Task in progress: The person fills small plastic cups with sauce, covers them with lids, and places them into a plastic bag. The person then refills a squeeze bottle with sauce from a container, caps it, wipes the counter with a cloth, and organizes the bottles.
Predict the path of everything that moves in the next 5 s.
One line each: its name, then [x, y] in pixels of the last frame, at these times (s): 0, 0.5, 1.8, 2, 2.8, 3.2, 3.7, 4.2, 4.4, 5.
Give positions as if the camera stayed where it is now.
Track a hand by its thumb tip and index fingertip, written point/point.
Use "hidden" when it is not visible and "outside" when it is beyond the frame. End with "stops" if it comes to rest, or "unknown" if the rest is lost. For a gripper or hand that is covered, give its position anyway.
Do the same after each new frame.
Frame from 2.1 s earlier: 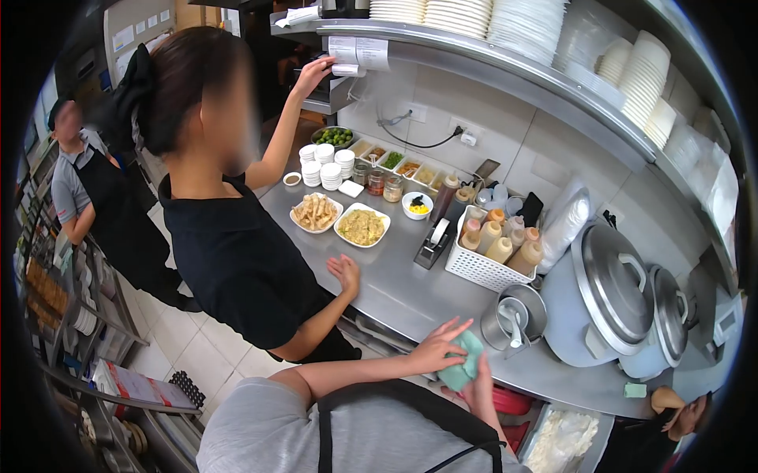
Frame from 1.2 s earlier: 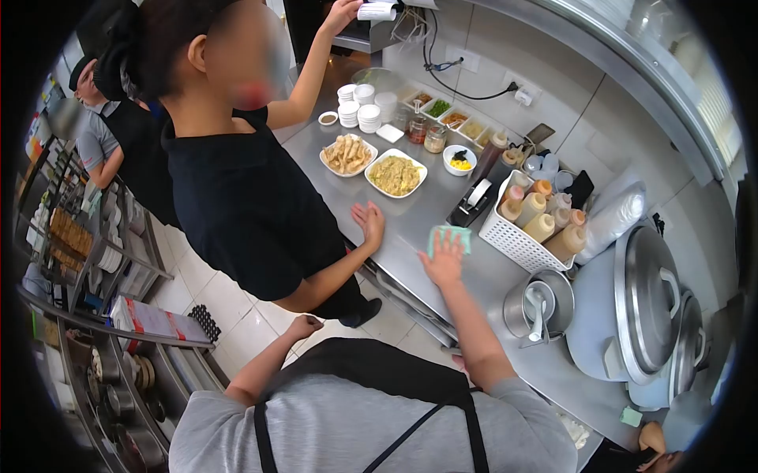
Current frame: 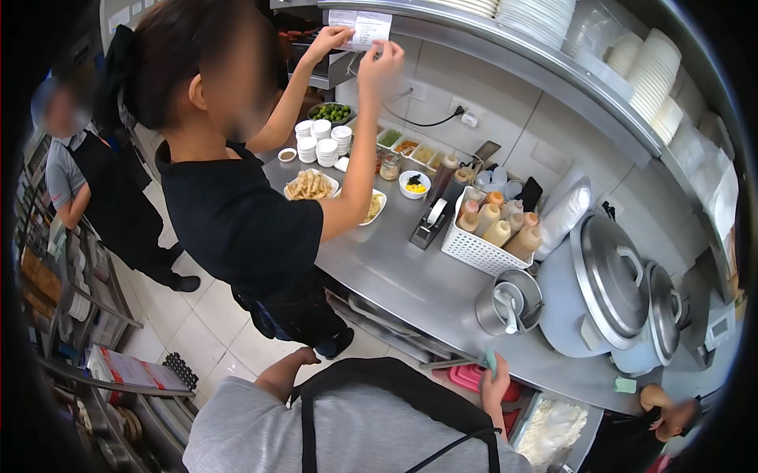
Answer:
green cleaning cloth: [489, 362] hidden hidden [460, 297] [461, 297] [461, 297] [424, 323] [402, 277] [354, 268] [453, 330]
left hand: [323, 363]/[312, 358] [315, 362]/[307, 360] [317, 364]/[308, 362] [320, 365]/[310, 362] [319, 364]/[310, 363] [319, 363]/[309, 363] [315, 362]/[305, 361] [302, 369]/[297, 369] [303, 375]/[298, 377] [325, 352]/[321, 351]

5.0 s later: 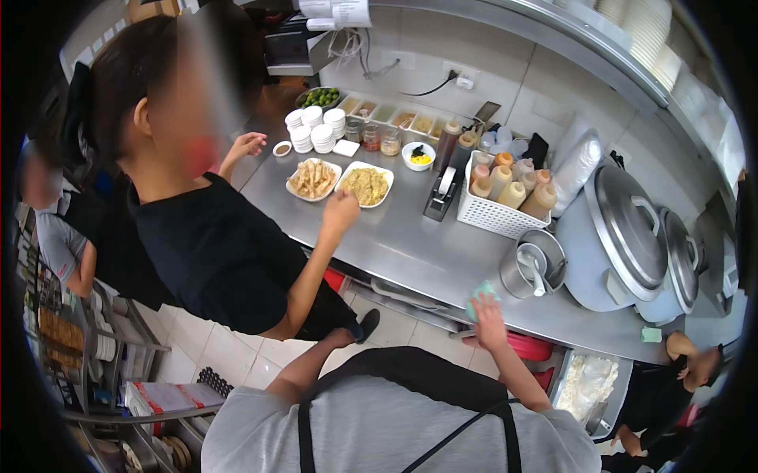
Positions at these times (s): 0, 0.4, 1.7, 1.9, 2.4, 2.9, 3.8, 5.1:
green cleaning cloth: [481, 300] [478, 295] [476, 298] [528, 325] [594, 340] [572, 307] hidden [518, 320]
steel pot with bowl and rice paddle: [532, 265] [532, 265] [532, 265] [532, 265] [532, 265] [509, 269] [419, 270] [525, 262]
left hand: [356, 341]/[351, 340] [332, 361]/[328, 363] [360, 362]/[358, 363] [406, 344]/[403, 346] [529, 262]/[515, 264] [492, 280]/[493, 280] [402, 298]/[397, 286] [506, 307]/[504, 262]
right hand: [474, 323]/[475, 298] [463, 315]/[470, 290] [470, 322]/[468, 298] [524, 346]/[524, 323] [607, 324]/[618, 328] [552, 310]/[571, 299] [432, 296]/[427, 287] [524, 306]/[513, 300]

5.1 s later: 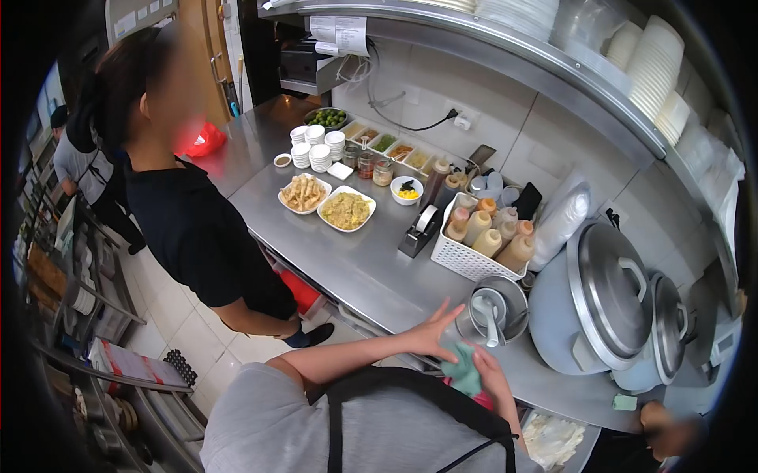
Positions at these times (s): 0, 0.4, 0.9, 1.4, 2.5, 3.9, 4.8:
green cleaning cloth: [463, 369] [410, 337] [386, 277] [392, 216] [393, 226] [390, 232] [390, 232]
stack of small clear plastic cups: [494, 183] [494, 183] [494, 183] [494, 183] [494, 183] [485, 199] [499, 194]
left hand: [453, 353]/[461, 308] [408, 319]/[404, 273] [335, 337]/[333, 327] unknown
right hand: [471, 356]/[462, 347] [412, 310]/[416, 317] [376, 297]/[382, 277] [375, 221]/[390, 211] [374, 237]/[390, 222] [479, 185]/[482, 177] [503, 183]/[501, 176]

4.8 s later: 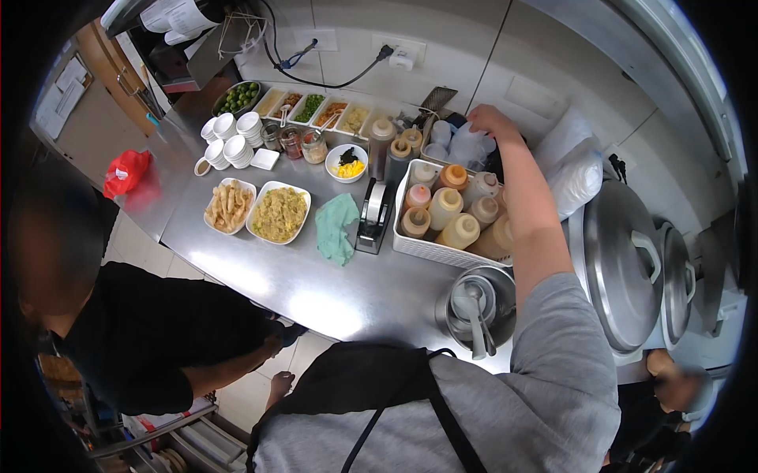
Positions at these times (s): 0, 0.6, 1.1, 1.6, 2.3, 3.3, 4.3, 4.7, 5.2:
translucent squeeze bottle with pale sauce: [424, 176] [424, 176] [424, 176] [424, 176] [424, 176] [424, 176] [429, 152] [425, 170] [425, 168]
right hand: [472, 134]/[468, 123] [453, 134]/[463, 123] [481, 149]/[489, 137] [478, 145]/[484, 136] [470, 130]/[469, 125] [430, 145]/[429, 139] [429, 135]/[436, 126] [420, 165]/[427, 148] [429, 170]/[424, 155]

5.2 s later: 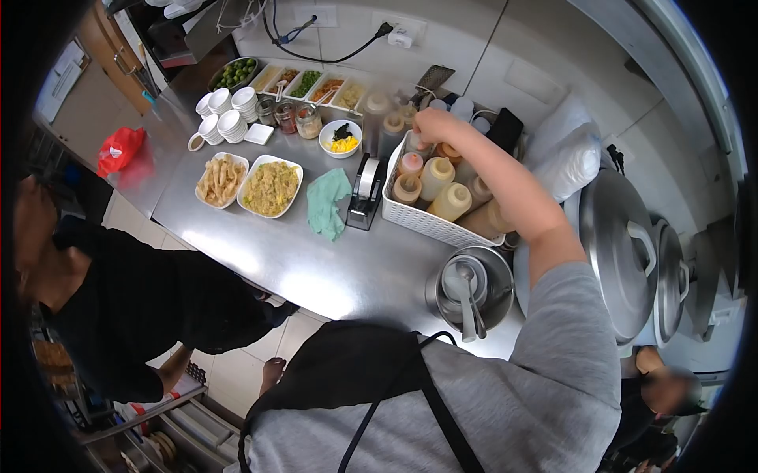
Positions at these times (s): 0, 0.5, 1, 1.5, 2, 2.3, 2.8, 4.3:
right hand: [424, 147]/[419, 131] [427, 137]/[418, 125] [426, 153]/[413, 135] [437, 145]/[425, 126] [457, 163]/[446, 138] [468, 158]/[460, 132] [478, 163]/[477, 139] [482, 195]/[476, 164]

